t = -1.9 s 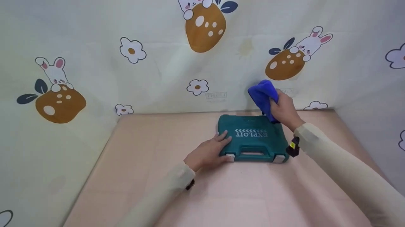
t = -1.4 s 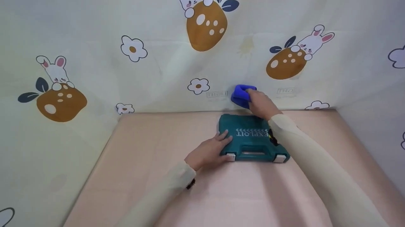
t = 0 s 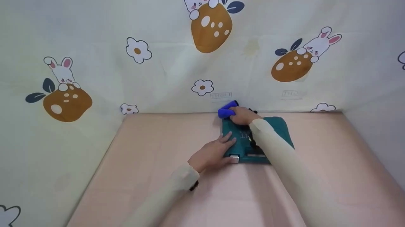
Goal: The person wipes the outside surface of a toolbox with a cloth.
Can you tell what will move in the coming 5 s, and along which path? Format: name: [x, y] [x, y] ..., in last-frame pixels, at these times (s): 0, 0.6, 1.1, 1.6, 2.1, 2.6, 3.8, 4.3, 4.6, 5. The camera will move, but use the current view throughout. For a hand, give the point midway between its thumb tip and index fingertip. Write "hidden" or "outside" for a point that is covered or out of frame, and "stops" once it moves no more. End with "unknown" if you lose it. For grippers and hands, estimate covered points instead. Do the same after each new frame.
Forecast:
blue cleaning cloth: [228, 110] [228, 110] [231, 110] [241, 110] [254, 110] [268, 110] [285, 109] [260, 102] [228, 115] [224, 118]
right hand: [226, 116] [228, 116] [231, 118] [241, 118] [255, 116] [269, 116] [286, 108] [259, 102] [228, 118] [219, 133]

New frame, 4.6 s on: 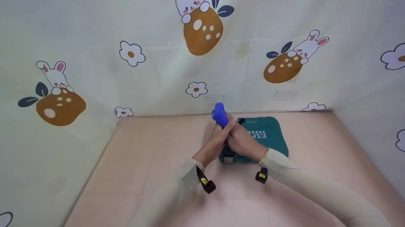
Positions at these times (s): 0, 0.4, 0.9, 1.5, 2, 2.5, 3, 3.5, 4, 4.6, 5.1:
blue cleaning cloth: [221, 117] [218, 119] [204, 122] [194, 125] [201, 125] [205, 119] [214, 116] stops
left hand: [226, 118] [212, 120] [192, 118] [185, 120] [192, 119] [199, 114] [213, 117] [215, 116] [215, 115] [216, 118] [216, 119]
right hand: [221, 120] [213, 134] [232, 142] [263, 146] [269, 148] unknown

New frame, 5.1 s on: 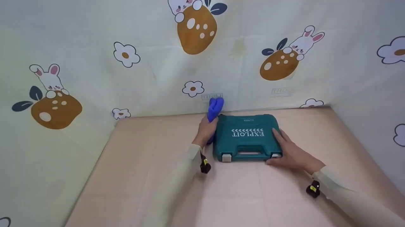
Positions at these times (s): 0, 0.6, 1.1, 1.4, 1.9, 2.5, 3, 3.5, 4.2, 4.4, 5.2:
blue cleaning cloth: [214, 114] [214, 116] [215, 117] [214, 118] [213, 120] [213, 127] [214, 132] [214, 137] [207, 138] [203, 132] [240, 132]
left hand: [214, 118] [212, 121] [213, 122] [212, 123] [212, 126] [212, 134] [212, 141] [212, 147] [203, 140] [197, 132] [228, 129]

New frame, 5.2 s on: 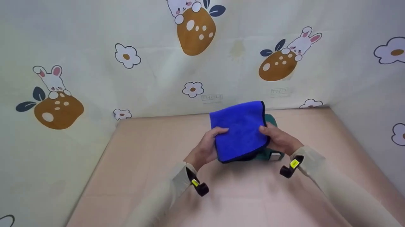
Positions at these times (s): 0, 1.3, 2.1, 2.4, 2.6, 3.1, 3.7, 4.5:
blue cleaning cloth: [239, 131] [289, 118] [297, 119] [301, 118] [302, 119] [304, 117] [301, 117] [293, 120]
teal plastic toolbox: [249, 137] [248, 137] [245, 139] [245, 138] [243, 141] [241, 139] [239, 143] [237, 151]
left hand: [227, 128] [251, 161] [247, 161] [249, 157] [247, 157] [242, 142] [238, 125] [233, 132]
right hand: [250, 123] [293, 117] [302, 119] [307, 118] [308, 119] [308, 117] [304, 116] [294, 119]

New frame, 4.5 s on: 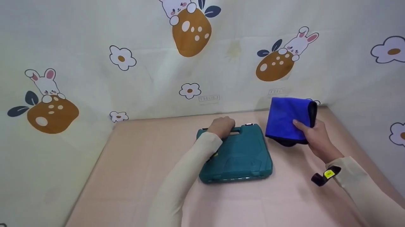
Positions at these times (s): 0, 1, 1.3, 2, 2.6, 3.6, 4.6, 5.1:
blue cleaning cloth: [290, 120] [282, 123] [276, 122] [266, 124] [257, 129] [256, 129] [256, 129] [253, 128]
left hand: [231, 133] [232, 138] [241, 166] [237, 167] unknown
right hand: [292, 120] [284, 122] [278, 123] [269, 131] [264, 133] [253, 133] [252, 134] [247, 131]

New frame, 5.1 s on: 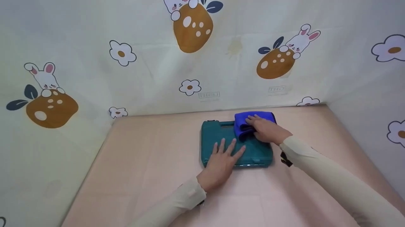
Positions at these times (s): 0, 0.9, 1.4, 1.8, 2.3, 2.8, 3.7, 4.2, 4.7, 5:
blue cleaning cloth: [252, 125] [241, 121] [233, 121] [226, 121] [220, 122] [214, 123] [212, 125] [212, 125] stops
right hand: [247, 128] [233, 126] [226, 126] [218, 126] [211, 127] [206, 130] stops

